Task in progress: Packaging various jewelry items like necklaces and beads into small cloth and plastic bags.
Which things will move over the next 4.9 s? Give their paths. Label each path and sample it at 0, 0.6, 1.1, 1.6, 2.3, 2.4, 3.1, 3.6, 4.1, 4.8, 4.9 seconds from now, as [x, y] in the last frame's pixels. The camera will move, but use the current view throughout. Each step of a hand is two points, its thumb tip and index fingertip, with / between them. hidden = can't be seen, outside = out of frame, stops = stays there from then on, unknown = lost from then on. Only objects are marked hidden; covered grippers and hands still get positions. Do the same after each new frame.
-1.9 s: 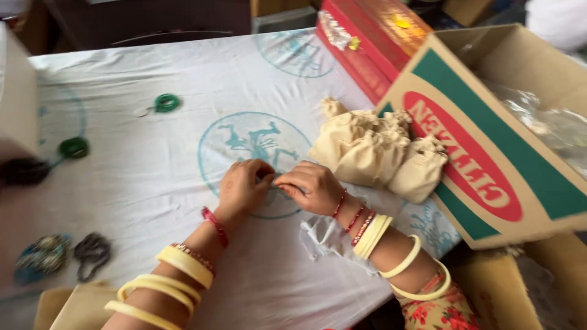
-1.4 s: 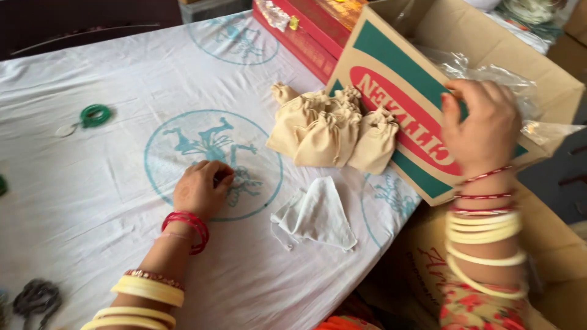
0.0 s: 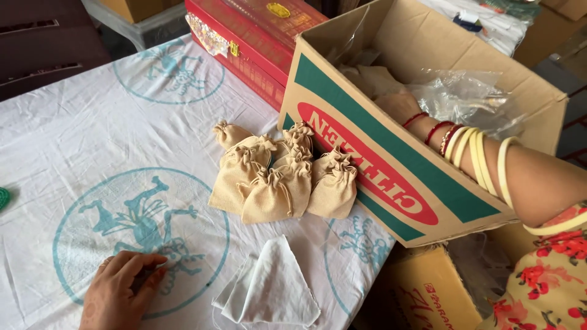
flat cream cloth pouch: hidden hidden [381, 55] [492, 6] [435, 65] [433, 64] [430, 89] [428, 106] [428, 106] [428, 106] hidden
large clear plastic bag: [459, 99] [451, 93] [427, 116] [445, 86] [439, 115] [439, 115] [456, 102] [471, 111] [477, 107] [458, 85] [448, 73]
left hand: [166, 267]/[160, 261] [166, 268]/[162, 258] [168, 268]/[169, 257] [166, 271]/[166, 261] [165, 270]/[166, 260] [165, 269]/[166, 261] [164, 270]/[166, 261] [168, 272]/[169, 258] [167, 267]/[166, 256] [172, 265]/[173, 257] [172, 268]/[172, 258]
right hand: [380, 124]/[381, 119] [385, 112]/[386, 106] [395, 92]/[399, 73] [458, 27]/[460, 9] [438, 57]/[430, 45] [441, 62]/[442, 44] [403, 92]/[408, 82] [369, 112]/[367, 108] [372, 121]/[379, 114] [464, 56]/[478, 45] [479, 37]/[482, 25]

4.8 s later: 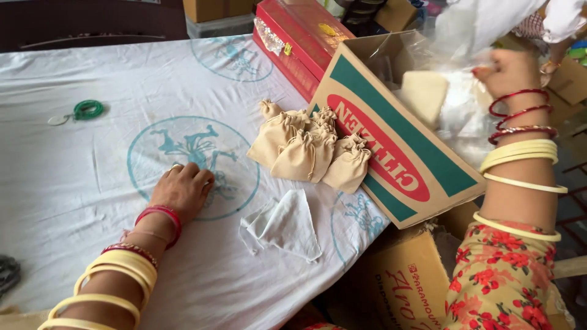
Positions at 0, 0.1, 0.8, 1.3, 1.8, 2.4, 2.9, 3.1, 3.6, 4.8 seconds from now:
small clear zip bag: hidden hidden hidden hidden hidden hidden hidden hidden [492, 40] [170, 178]
large clear plastic bag: [461, 99] [455, 88] [440, 99] [453, 87] [462, 73] [450, 93] [450, 93] [450, 93] [450, 93] hidden
left hand: [209, 184]/[209, 179] [209, 185]/[209, 180] [209, 184]/[208, 177] [210, 184]/[209, 178] [210, 184]/[209, 178] [206, 185]/[207, 178] [209, 184]/[209, 178] [207, 180]/[206, 175] [205, 194]/[209, 185] [157, 186]/[142, 173]
right hand: [470, 74]/[481, 68] [483, 60]/[486, 52] [471, 79]/[478, 74] [500, 42]/[497, 42] [521, 37]/[534, 16] [397, 114]/[398, 120] [389, 125]/[390, 116] [385, 118]/[382, 127] [505, 34]/[501, 28] [187, 181]/[173, 157]

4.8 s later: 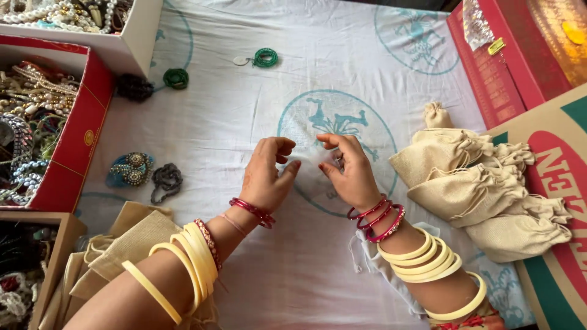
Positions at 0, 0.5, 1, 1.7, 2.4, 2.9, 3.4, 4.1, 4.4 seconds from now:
small clear zip bag: [309, 158] [313, 172] [310, 170] [308, 167] [309, 186] [309, 162] [318, 177] [299, 173] [298, 173]
left hand: [296, 162]/[289, 143] [304, 166]/[300, 154] [307, 168]/[301, 151] [305, 169]/[307, 167] [303, 169]/[297, 169] [306, 172]/[294, 172] [323, 198]/[317, 150] [297, 176]/[303, 156] [299, 171]/[307, 155]
right hand: [320, 166]/[319, 139] [323, 158]/[329, 138] [315, 168]/[308, 149] [318, 167]/[302, 151] [312, 180]/[306, 166] [315, 174]/[315, 180] [326, 167]/[322, 157] [308, 191]/[303, 174] [295, 196]/[299, 171]

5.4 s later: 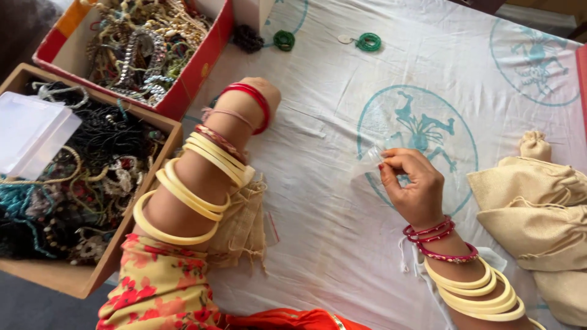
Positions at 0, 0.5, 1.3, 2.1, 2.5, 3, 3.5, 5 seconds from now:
grey bead necklace: [326, 137] [375, 140] [378, 163] [387, 160] [379, 165] [374, 169] [437, 149] [446, 140]
small clear zip bag: [369, 166] [386, 165] [378, 170] [382, 163] [384, 160] [382, 170] [443, 145] [450, 141]
small clear zip bag: hidden hidden hidden hidden hidden hidden [393, 159] [380, 161]
left hand: [256, 119]/[259, 109] [386, 162]/[386, 148] [383, 167]/[385, 160] [380, 174]/[399, 148] [387, 164]/[396, 149] [387, 159]/[380, 155] [371, 181]/[380, 169] [379, 150]/[379, 155]
right hand: [384, 164]/[387, 162] [380, 168]/[387, 165] [381, 168]/[384, 162] [390, 168]/[398, 165] [389, 165]/[410, 149] [401, 164]/[400, 162] [468, 136]/[469, 131] [384, 167]/[390, 150]

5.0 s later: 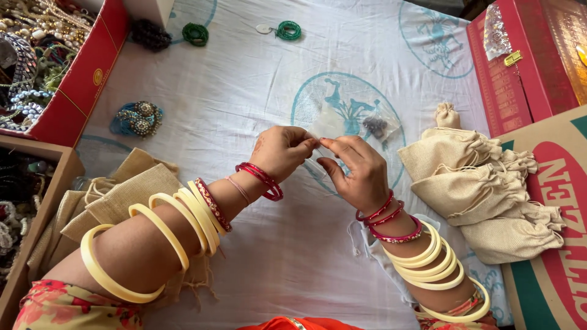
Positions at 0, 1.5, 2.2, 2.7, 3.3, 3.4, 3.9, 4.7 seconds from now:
dark green bead necklace: [194, 35] [194, 35] [194, 35] [240, 51] [298, 71] [331, 87] [346, 124] [341, 137]
small clear zip bag: [316, 151] [319, 144] [319, 143] [321, 145] [327, 146] [326, 150] [335, 148] [330, 148]
left hand: [314, 140]/[315, 144] [324, 153]/[330, 128] [198, 45]/[182, 15] [213, 40]/[217, 26] [281, 72]/[284, 60] [307, 89]/[308, 77] [331, 130]/[350, 101] [315, 158]/[343, 106]
right hand: [320, 158]/[323, 140] [331, 158]/[331, 140] [329, 141]/[334, 138] [330, 141]/[333, 138] [330, 141]/[336, 138] [328, 143]/[334, 139] [329, 150]/[337, 144] [328, 152]/[334, 141]

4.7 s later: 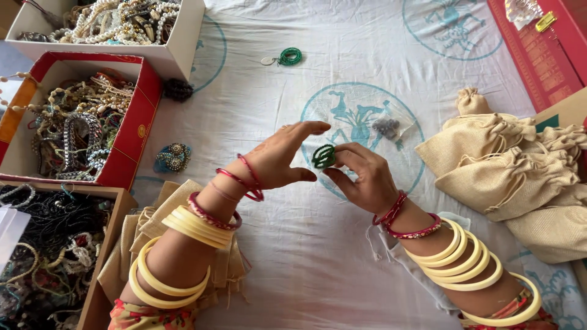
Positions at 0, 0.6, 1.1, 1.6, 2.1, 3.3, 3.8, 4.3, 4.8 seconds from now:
dark green bead necklace: [323, 157] [325, 159] [327, 162] [331, 162] [326, 159] hidden [320, 175] [375, 133] [356, 138]
small clear zip bag: [327, 166] [324, 161] [329, 164] [332, 162] [327, 158] [321, 161] [324, 172] [376, 127] [355, 135]
left hand: [314, 178]/[328, 126] [327, 177]/[332, 126] [329, 170]/[333, 127] [344, 178]/[349, 165] [325, 174]/[346, 140] [331, 158]/[330, 152] [327, 162]/[323, 159] [298, 136]/[297, 133] [314, 179]/[312, 179]
right hand: [326, 170]/[329, 159] [329, 169]/[336, 155] [340, 171]/[334, 158] [329, 166]/[337, 156] [323, 170]/[337, 152] [337, 157]/[342, 154] [326, 164]/[332, 159] [395, 122]/[401, 114] [356, 141]/[357, 127]

